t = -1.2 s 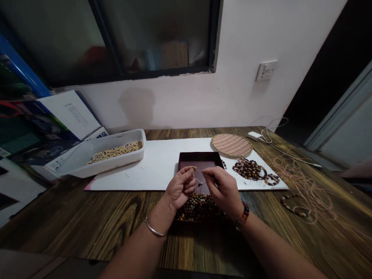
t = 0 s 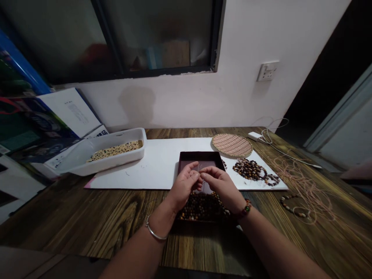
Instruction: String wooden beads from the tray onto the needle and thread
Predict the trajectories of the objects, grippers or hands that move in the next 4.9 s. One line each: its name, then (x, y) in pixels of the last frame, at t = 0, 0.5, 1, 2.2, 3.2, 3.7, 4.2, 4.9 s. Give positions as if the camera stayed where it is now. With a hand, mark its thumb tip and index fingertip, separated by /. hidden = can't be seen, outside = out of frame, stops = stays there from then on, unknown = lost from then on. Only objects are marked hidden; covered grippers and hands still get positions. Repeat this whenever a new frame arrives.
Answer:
left hand: (201, 172)/(199, 164) (206, 177)/(205, 170) (199, 171)/(197, 175) (193, 166)/(191, 172) (197, 167)/(195, 172) stops
right hand: (201, 173)/(201, 175) (204, 171)/(207, 175) (206, 172)/(205, 167) (206, 176)/(201, 175) (206, 176)/(201, 175) (205, 174)/(198, 168) (205, 173)/(200, 170) (205, 179)/(199, 181)

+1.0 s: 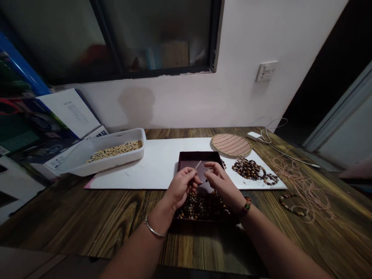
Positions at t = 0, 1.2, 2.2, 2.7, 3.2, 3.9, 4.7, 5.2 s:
left hand: (199, 170)/(196, 175) (193, 166)/(191, 171) (196, 167)/(194, 172) (195, 166)/(193, 172) (195, 166)/(194, 172) (196, 167)/(195, 173) (194, 167)/(193, 173) (196, 168)/(196, 174)
right hand: (205, 172)/(204, 167) (206, 176)/(200, 174) (205, 175)/(201, 175) (205, 173)/(198, 168) (205, 173)/(199, 170) (204, 179)/(199, 180) (204, 177)/(200, 176) (202, 178)/(199, 182)

